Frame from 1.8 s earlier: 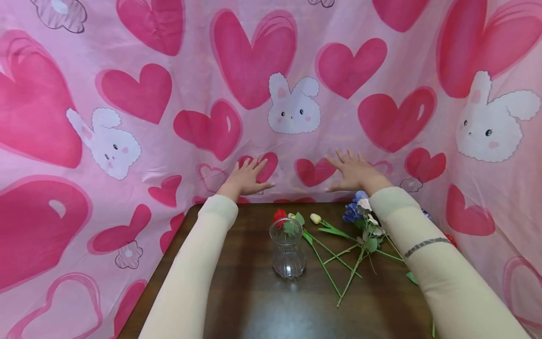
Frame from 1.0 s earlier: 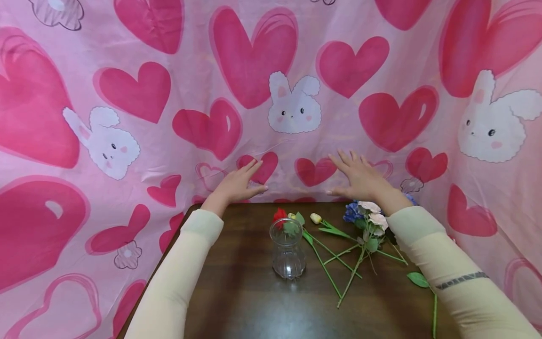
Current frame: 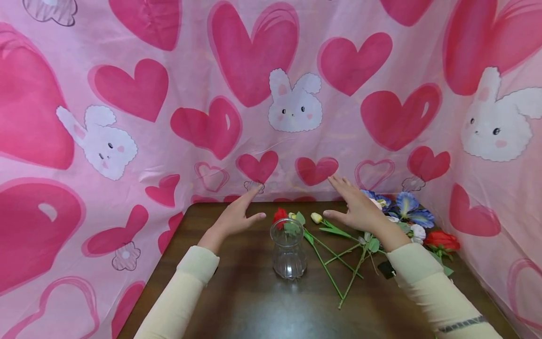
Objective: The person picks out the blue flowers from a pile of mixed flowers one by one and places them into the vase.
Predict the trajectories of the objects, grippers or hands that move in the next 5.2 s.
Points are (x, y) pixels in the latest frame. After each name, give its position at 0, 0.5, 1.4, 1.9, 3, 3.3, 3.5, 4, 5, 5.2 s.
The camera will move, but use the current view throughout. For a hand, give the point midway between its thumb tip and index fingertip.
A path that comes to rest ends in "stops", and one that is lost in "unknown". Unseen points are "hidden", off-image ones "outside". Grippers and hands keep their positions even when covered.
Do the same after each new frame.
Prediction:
pale pink flower sprig: (368, 241) (368, 241) (368, 241) (368, 241) (368, 241) (368, 241) (365, 234) (366, 233) (365, 231) (363, 230)
left hand: (263, 202) (268, 219) (276, 241) (280, 244) (287, 249) stops
right hand: (327, 196) (345, 199) (367, 221) (367, 232) (368, 254) (366, 258) (365, 258) stops

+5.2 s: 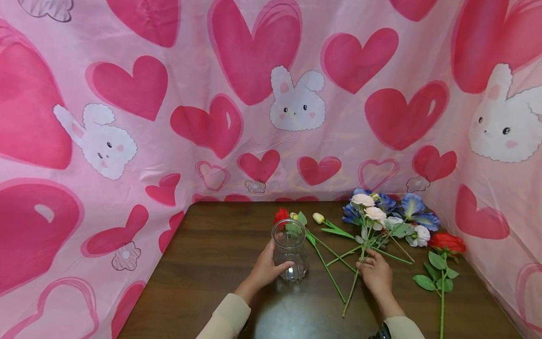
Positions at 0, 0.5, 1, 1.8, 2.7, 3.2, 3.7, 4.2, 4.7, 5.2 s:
pale pink flower sprig: (367, 233) (355, 232) (341, 234) (328, 239) (329, 243) stops
right hand: (365, 259) (358, 259) (347, 259) (336, 266) (343, 259) (375, 244) (384, 251) (387, 257) (385, 260) (382, 265)

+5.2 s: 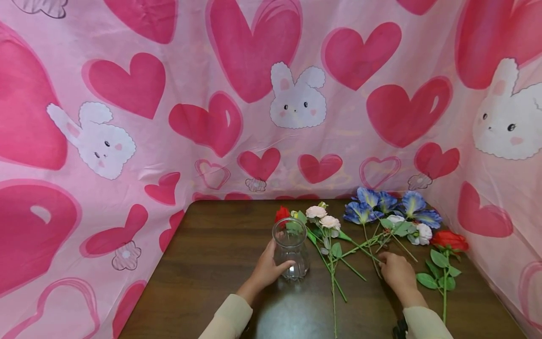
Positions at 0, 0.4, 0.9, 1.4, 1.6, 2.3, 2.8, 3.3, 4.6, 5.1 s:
blue flower: (362, 212) (362, 212) (362, 212) (362, 212) (362, 212) (353, 211) (352, 201) (346, 187) (319, 165) (305, 170)
right hand: (383, 264) (385, 262) (378, 263) (377, 274) (377, 276) (378, 271) (369, 260) (359, 250) (330, 236) (316, 242)

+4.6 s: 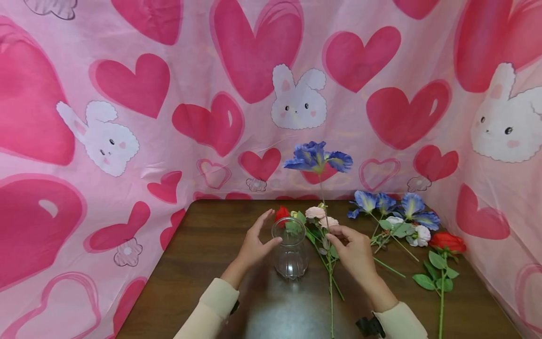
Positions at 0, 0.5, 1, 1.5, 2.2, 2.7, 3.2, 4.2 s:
blue flower: (318, 166) (304, 170) (291, 177) (285, 183) (278, 181) (262, 168) (255, 175) (261, 188)
left hand: (276, 226) (289, 212) (296, 206) (293, 205) (287, 200) (272, 187) (265, 190) (271, 203)
right hand: (328, 235) (315, 240) (305, 248) (303, 252) (301, 255) (303, 248) (298, 243) (294, 246)

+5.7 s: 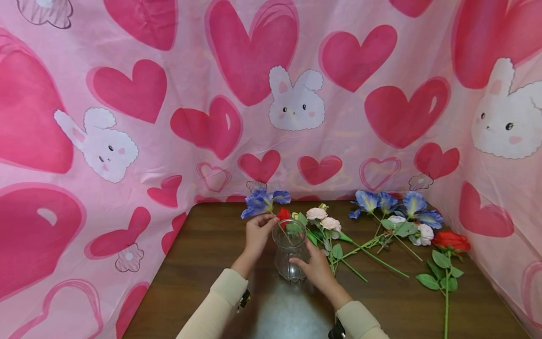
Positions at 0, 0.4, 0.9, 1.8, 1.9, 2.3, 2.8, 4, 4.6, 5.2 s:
blue flower: (267, 205) (269, 209) (271, 212) (279, 212) stops
left hand: (276, 220) (279, 223) (279, 224) (279, 224) (279, 224) (277, 227) (281, 240) (289, 245) stops

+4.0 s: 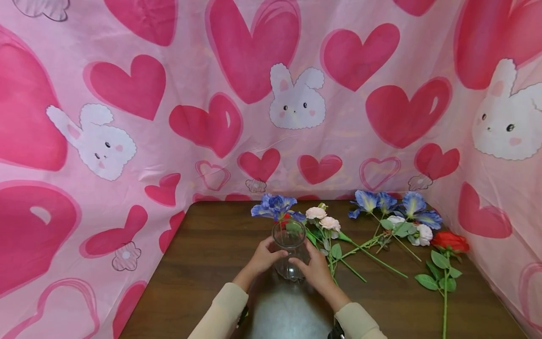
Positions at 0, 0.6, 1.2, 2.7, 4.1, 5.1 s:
right hand: (294, 248) (294, 249) (338, 233) (386, 250) (400, 243) unknown

